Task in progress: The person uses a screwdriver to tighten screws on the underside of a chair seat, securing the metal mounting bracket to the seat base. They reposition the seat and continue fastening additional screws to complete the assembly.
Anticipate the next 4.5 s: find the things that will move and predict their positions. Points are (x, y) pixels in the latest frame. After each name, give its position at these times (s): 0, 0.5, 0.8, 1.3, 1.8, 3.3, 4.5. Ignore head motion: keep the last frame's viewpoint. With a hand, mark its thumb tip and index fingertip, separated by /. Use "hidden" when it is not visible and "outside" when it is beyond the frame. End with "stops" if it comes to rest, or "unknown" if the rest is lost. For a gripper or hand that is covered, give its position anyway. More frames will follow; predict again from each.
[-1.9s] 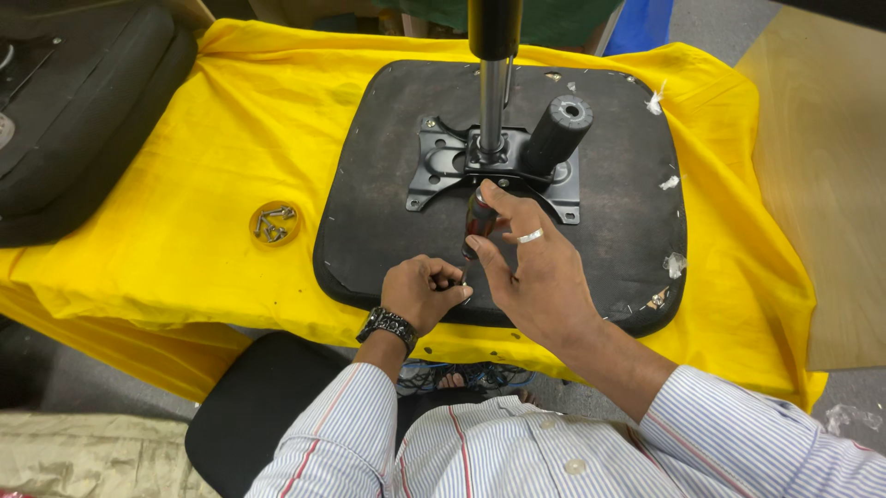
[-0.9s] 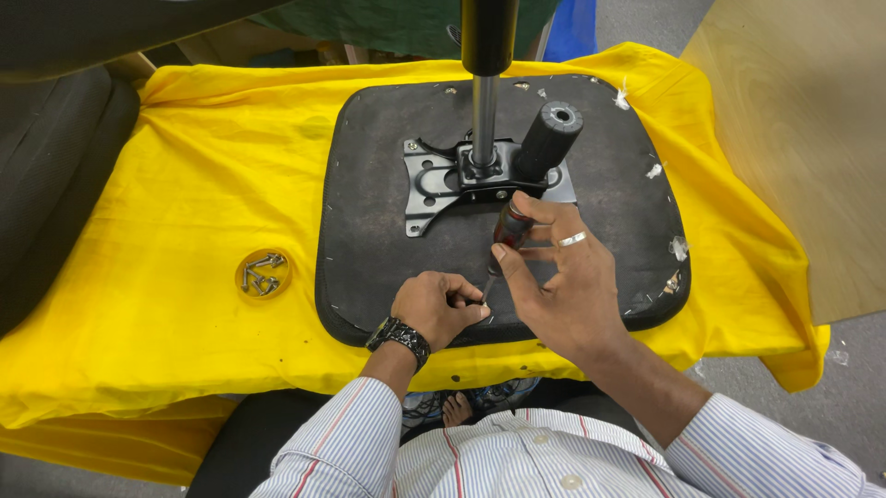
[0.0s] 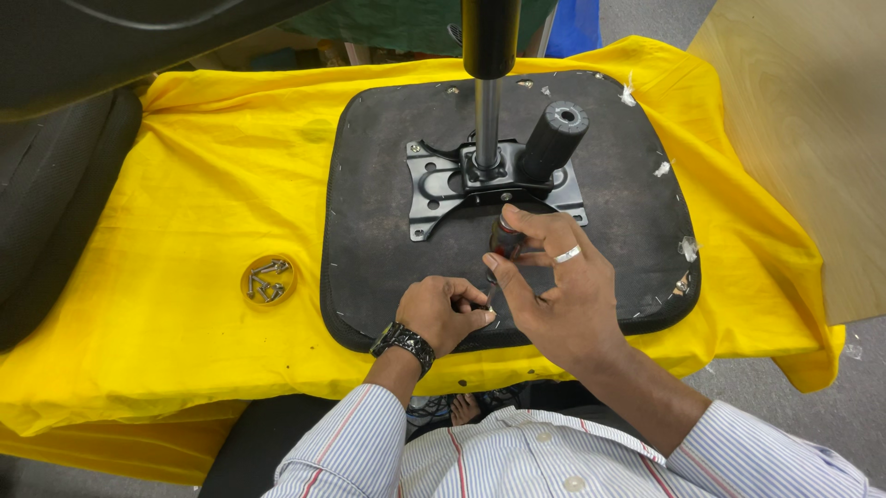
red and black screwdriver: (501, 252) (500, 252) (509, 254) (516, 255) (506, 256) (510, 264) (527, 261)
right hand: (494, 261)/(508, 213) (497, 267)/(506, 210) (503, 263)/(521, 214) (509, 264)/(529, 214) (499, 265)/(518, 217) (504, 279)/(525, 227) (515, 271)/(547, 226)

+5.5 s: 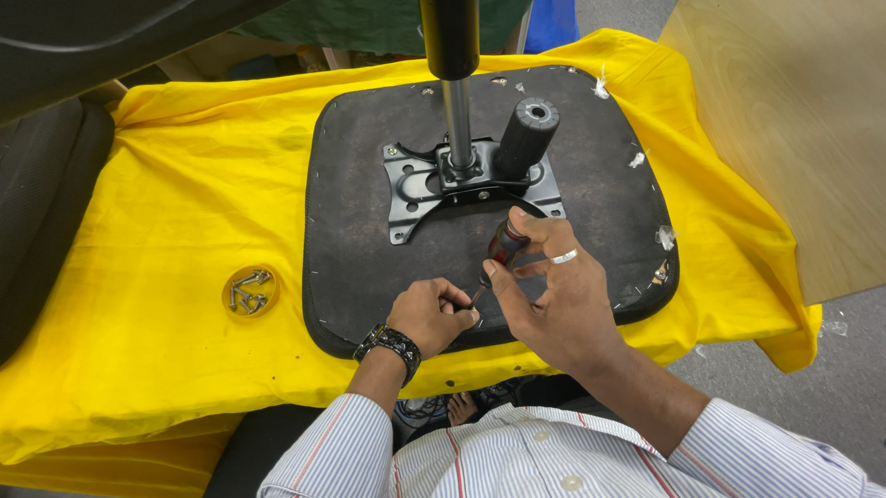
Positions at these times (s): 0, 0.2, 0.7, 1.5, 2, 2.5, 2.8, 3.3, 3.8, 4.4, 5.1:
red and black screwdriver: (498, 256) (495, 255) (494, 256) (500, 269) (498, 271) (496, 268) (499, 270) (499, 263) (487, 266) (600, 258) (557, 239)
left hand: (476, 318)/(465, 310) (475, 318)/(464, 309) (473, 319)/(463, 310) (471, 319)/(464, 309) (470, 315)/(465, 308) (470, 314)/(465, 306) (473, 315)/(464, 307) (470, 316)/(465, 308) (466, 317)/(465, 308) (368, 271)/(365, 262) (257, 288)/(255, 278)
right hand: (491, 268)/(515, 220) (488, 268)/(510, 217) (478, 269)/(509, 221) (489, 279)/(524, 236) (483, 281)/(522, 243) (492, 274)/(524, 235) (487, 274)/(518, 238) (503, 273)/(527, 227) (479, 272)/(500, 235) (575, 221)/(600, 187) (546, 253)/(574, 233)

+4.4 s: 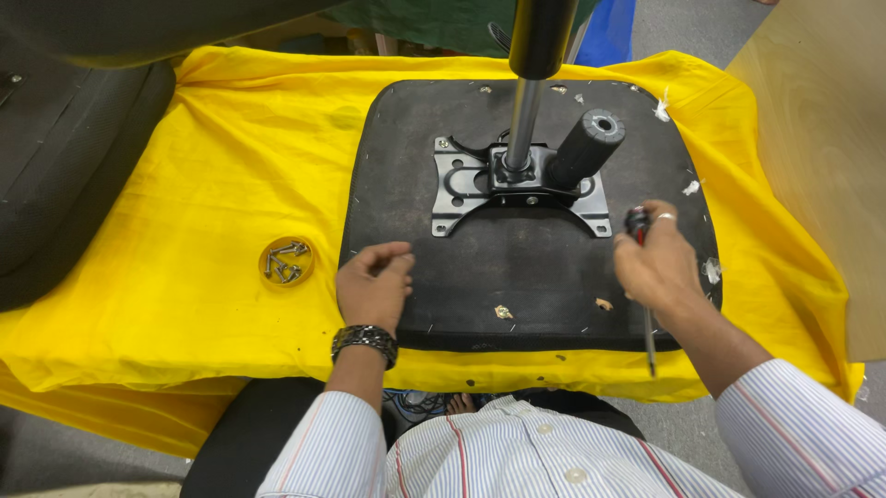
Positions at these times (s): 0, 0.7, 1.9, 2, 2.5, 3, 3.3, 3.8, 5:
red and black screwdriver: (644, 277) (599, 253) (603, 249) (606, 247) (654, 301) (665, 307) (667, 308) (647, 309) (373, 309)
black office chair seat with bracket and base: (530, 213) (530, 213) (530, 213) (530, 213) (530, 213) (530, 213) (530, 213) (530, 213) (505, 222)
small metal screw: hidden hidden (402, 197) (431, 195) (559, 271) (613, 289) (612, 290) (577, 278) hidden
left hand: (408, 258)/(406, 249) (292, 260)/(291, 250) (402, 203)/(399, 203) (430, 201)/(429, 199) (556, 276)/(552, 275) (607, 298)/(604, 291) (611, 301)/(608, 292) (585, 274)/(594, 269) (401, 274)/(386, 299)
right hand: (623, 237)/(652, 206) (587, 264)/(616, 249) (592, 261)/(616, 251) (591, 260)/(610, 255) (597, 268)/(618, 280) (613, 297)/(628, 308) (619, 297)/(632, 311) (608, 267)/(615, 270) (471, 46)/(510, 35)

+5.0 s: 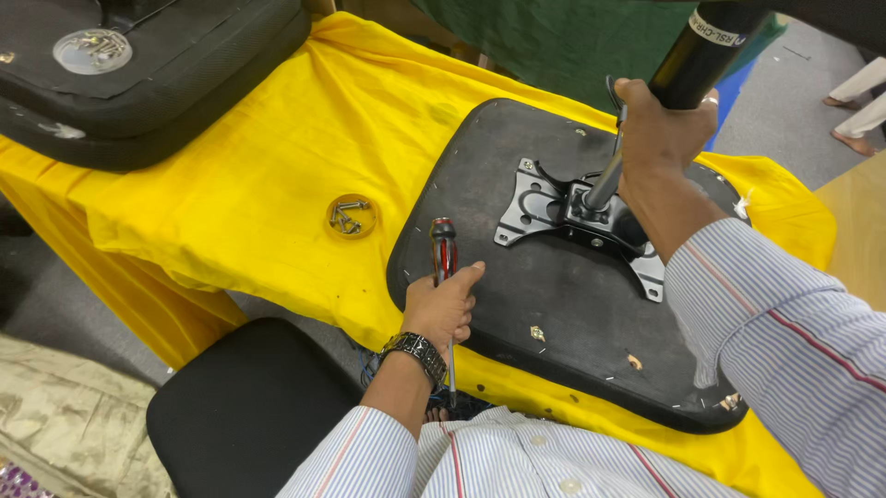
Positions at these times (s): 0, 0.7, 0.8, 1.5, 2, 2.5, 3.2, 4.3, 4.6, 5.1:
red and black screwdriver: (447, 288) (314, 303) (307, 301) (406, 243) (385, 231) (393, 294) (565, 313) (702, 385) (707, 373) (757, 350)
black office chair seat with bracket and base: (581, 252) (591, 235) (599, 233) (603, 237) (599, 247) stops
left hand: (485, 265)/(462, 283) (347, 283)/(341, 311) (337, 288)/(333, 315) (450, 240)/(430, 268) (411, 222)/(396, 257) (418, 257)/(429, 284) (596, 301)/(592, 322) (725, 392)/(709, 416) (728, 402)/(709, 429) (678, 343)/(669, 342)
right hand: (623, 83)/(661, 85) (616, 91)/(655, 99) (628, 83)/(647, 91) (672, 78)/(704, 88) (620, 96)/(677, 101) (687, 158)/(693, 147) (793, 364)/(785, 361) (728, 337)/(708, 327) (759, 335)/(741, 332) (793, 327)/(800, 322)

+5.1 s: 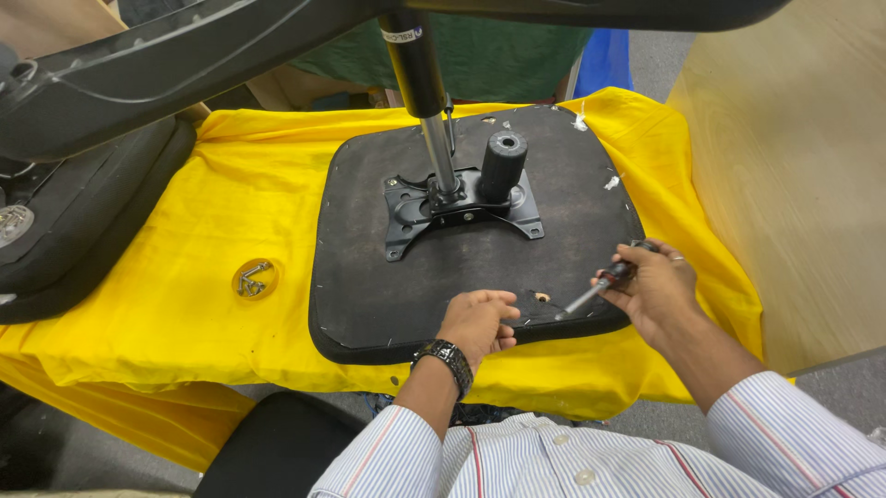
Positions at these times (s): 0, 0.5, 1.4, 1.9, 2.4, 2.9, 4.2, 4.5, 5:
red and black screwdriver: (609, 279) (630, 331) (565, 329) (567, 331) (567, 319) (537, 301) (321, 280) (234, 271) (226, 264)
small metal screw: hidden hidden (513, 298) (524, 307) (518, 318) (440, 288) hidden hidden hidden
left hand: (513, 300)/(517, 301) (527, 295)/(520, 294) (525, 301)/(514, 294) (531, 311)/(526, 304) (521, 314)/(511, 304) (451, 289)/(441, 287) (316, 270)/(335, 274) (238, 283)/(231, 284) (238, 287)/(227, 283)
right hand: (620, 248)/(642, 239) (574, 301)/(581, 284) (554, 349)/(542, 320) (552, 352)/(539, 326) (541, 332)/(540, 321) (482, 271)/(490, 261) (323, 237)/(347, 229) (357, 289)/(374, 278) (368, 289)/(381, 283)

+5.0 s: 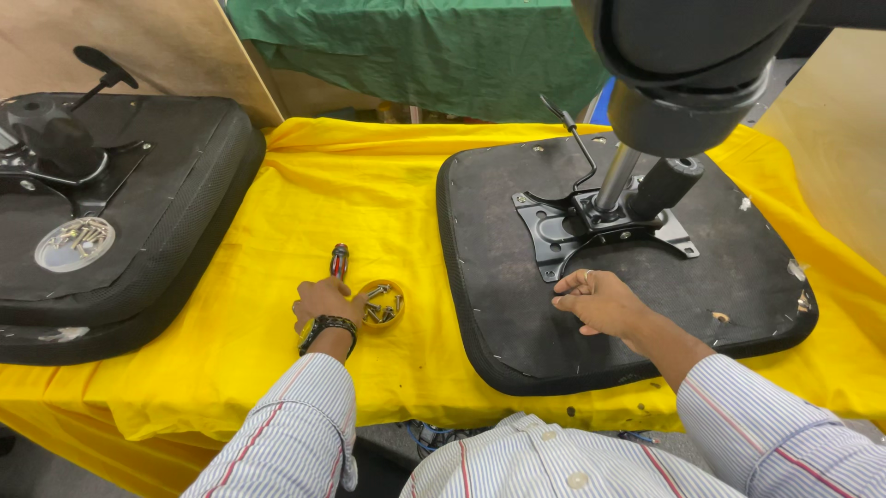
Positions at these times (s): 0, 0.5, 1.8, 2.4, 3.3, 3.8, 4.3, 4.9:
red and black screwdriver: (336, 277) (321, 274) (307, 290) stops
black office chair seat with bracket and base: (619, 250) (619, 250) (635, 245) (639, 243) (610, 222) (603, 220) (614, 250) (611, 259)
left hand: (362, 303)/(344, 299) (331, 292)/(326, 293) (506, 319)/(461, 335) (521, 322)/(485, 356) (586, 277)/(509, 277) (501, 242)/(466, 253) (501, 249)/(466, 256) (473, 285)/(453, 288)
right hand: (558, 301)/(558, 294) (559, 302)/(559, 297) (610, 134)/(620, 133) (606, 132)/(632, 127) (631, 17)/(669, 24) (630, 36)/(666, 48) (630, 72)/(679, 79) (606, 140)/(629, 138)

